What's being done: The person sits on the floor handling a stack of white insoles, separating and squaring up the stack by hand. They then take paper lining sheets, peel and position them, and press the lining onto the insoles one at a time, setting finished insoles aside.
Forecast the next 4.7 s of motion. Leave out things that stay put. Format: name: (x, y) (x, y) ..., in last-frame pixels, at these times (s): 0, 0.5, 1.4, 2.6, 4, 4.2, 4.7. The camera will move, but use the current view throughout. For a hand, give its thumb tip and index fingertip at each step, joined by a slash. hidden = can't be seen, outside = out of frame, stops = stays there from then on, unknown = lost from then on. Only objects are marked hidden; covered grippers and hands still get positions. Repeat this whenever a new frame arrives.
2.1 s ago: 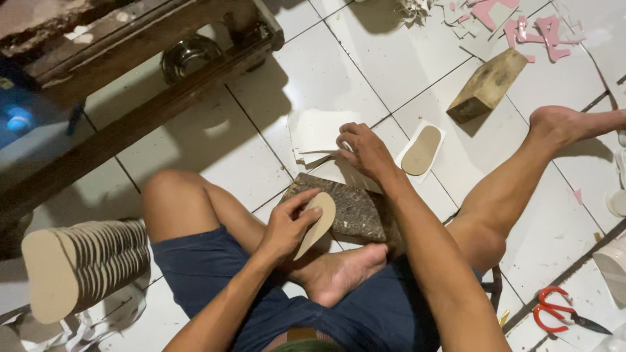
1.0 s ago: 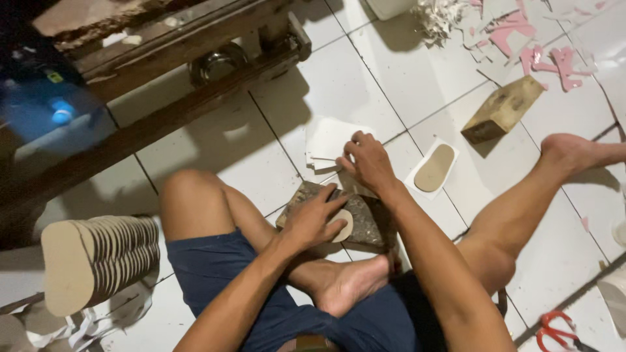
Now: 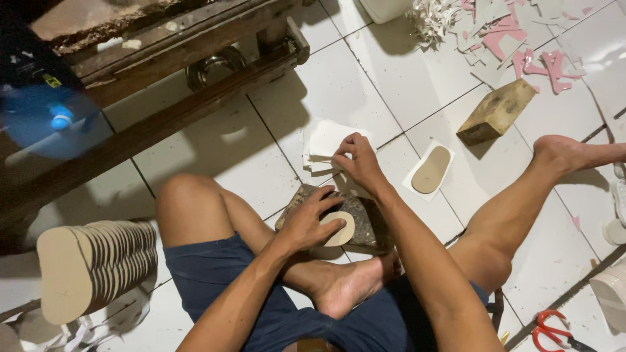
tan insole: (336, 227) (338, 229) (302, 201) (336, 211) (335, 205) (336, 209) hidden
white lining sheet: (334, 140) (337, 144) (341, 183) (334, 211) (335, 204) (336, 207) (340, 250)
left hand: (342, 224)/(341, 199) (344, 223)/(343, 199) (305, 181)/(318, 170) (309, 217)/(305, 224) (339, 240)/(335, 216) (341, 232)/(359, 202) (333, 239)/(337, 229)
right hand: (335, 159)/(338, 156) (354, 167)/(354, 154) (370, 195)/(363, 185) (358, 233)/(368, 214) (363, 226)/(362, 210) (373, 221)/(379, 205) (358, 234)/(356, 225)

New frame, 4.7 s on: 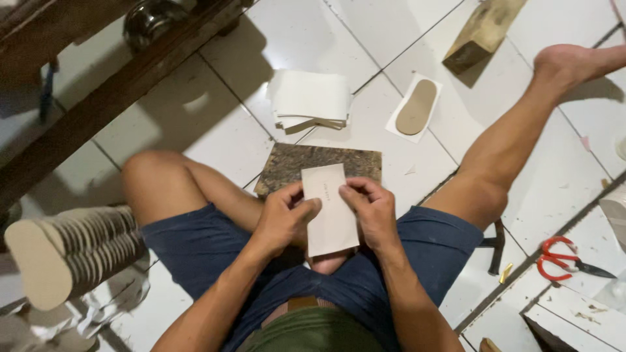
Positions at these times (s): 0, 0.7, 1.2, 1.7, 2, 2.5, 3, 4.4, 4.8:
tan insole: hidden hidden hidden hidden hidden hidden (337, 187) (352, 191) (442, 132)
white lining sheet: (330, 209) (328, 222) (337, 174) (346, 173) (353, 173) (345, 172) (339, 187) (351, 192) (444, 132)
left hand: (318, 199)/(322, 188) (307, 193)/(310, 189) (306, 205)/(311, 175) (294, 220)/(303, 205) (291, 218)/(301, 200) (312, 206)/(324, 175) (321, 210)/(322, 192) (326, 223)/(341, 209) (393, 202)/(409, 220)
right hand: (345, 189)/(343, 181) (342, 199)/(339, 198) (362, 162)/(367, 154) (271, 196)/(269, 152) (294, 194)/(292, 153) (420, 132)/(405, 116) (354, 194)/(353, 191) (381, 192)/(371, 184) (452, 156)/(459, 143)

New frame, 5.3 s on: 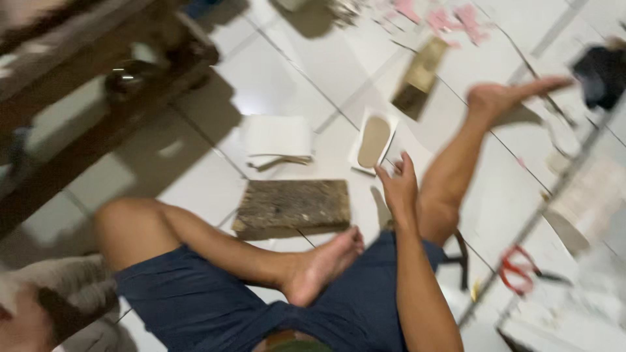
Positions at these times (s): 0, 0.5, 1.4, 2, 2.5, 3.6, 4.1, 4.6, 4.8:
tan insole: outside outside (245, 222) (295, 206) (294, 206) hidden hidden hidden hidden
white lining sheet: (278, 136) (266, 134) (285, 186) (291, 204) (292, 204) (292, 247) (293, 261) (299, 208) (293, 211)
left hand: (165, 243)/(151, 221) (5, 309)/outside (249, 197)/(254, 182) (270, 211)/(267, 218) (270, 210)/(262, 221) (272, 230)/(275, 229) (277, 222)/(280, 224) (279, 249)/(285, 215) (280, 252)/(286, 220)
right hand: (382, 164)/(402, 149) (289, 158)/(290, 141) (319, 203)/(316, 192) (327, 212)/(334, 196) (323, 213)/(331, 200) (315, 226)/(312, 225) (304, 238)/(304, 239) (322, 199)/(325, 191) (287, 223)/(291, 199)

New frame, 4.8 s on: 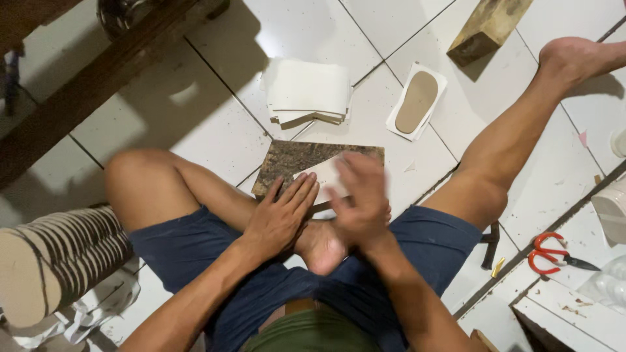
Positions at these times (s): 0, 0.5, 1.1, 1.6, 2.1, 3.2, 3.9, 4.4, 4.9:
tan insole: hidden hidden hidden hidden hidden (404, 167) (419, 95) stops
white lining sheet: (325, 178) (354, 166) (348, 172) (334, 184) (335, 181) (403, 166) (418, 95) stops
tan insole: (20, 278) (20, 278) (20, 278) (20, 278) (20, 278) hidden hidden (228, 237) (264, 193)
white lining sheet: (309, 87) (309, 87) (309, 87) (309, 87) (309, 87) (309, 87) (309, 87) (300, 74) (327, 118)
left hand: (305, 217)/(314, 185) (293, 220)/(307, 196) (322, 222)/(324, 184) (310, 188)/(313, 191) (309, 189)/(313, 184) (312, 204)/(313, 178) (256, 205)/(269, 188) (229, 208)/(229, 190) (274, 168)/(284, 148)
right hand: (318, 192)/(325, 166) (299, 193)/(296, 152) (376, 185)/(369, 189) (350, 202)/(345, 202) (354, 195)/(350, 192) (407, 196)/(406, 190) (396, 116)/(405, 100) (309, 98)/(314, 91) (355, 120)/(342, 110)

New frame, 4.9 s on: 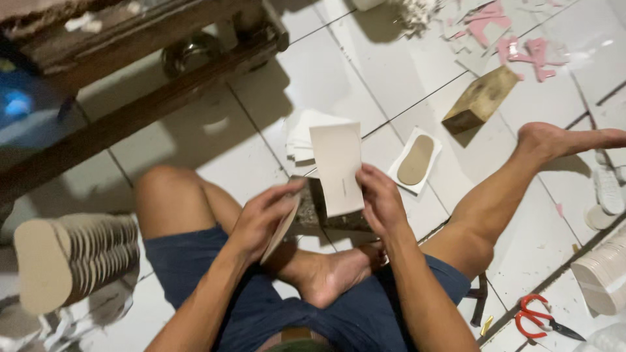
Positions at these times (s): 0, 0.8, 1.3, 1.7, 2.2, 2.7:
tan insole: (282, 225) (308, 224) (330, 203) (329, 202) (327, 199) hidden
white lining sheet: (337, 168) (329, 201) (325, 202) (325, 202) (325, 199) (331, 236)
left hand: (289, 205)/(298, 189) (290, 204)/(288, 199) (296, 203)/(295, 211) (296, 203)/(294, 210) (326, 230)/(321, 215) (330, 233)/(333, 221)
right hand: (362, 173)/(351, 163) (327, 236)/(328, 224) (348, 227)/(357, 209) (347, 225)/(357, 208) (349, 224)/(354, 206) (358, 221)/(355, 213)

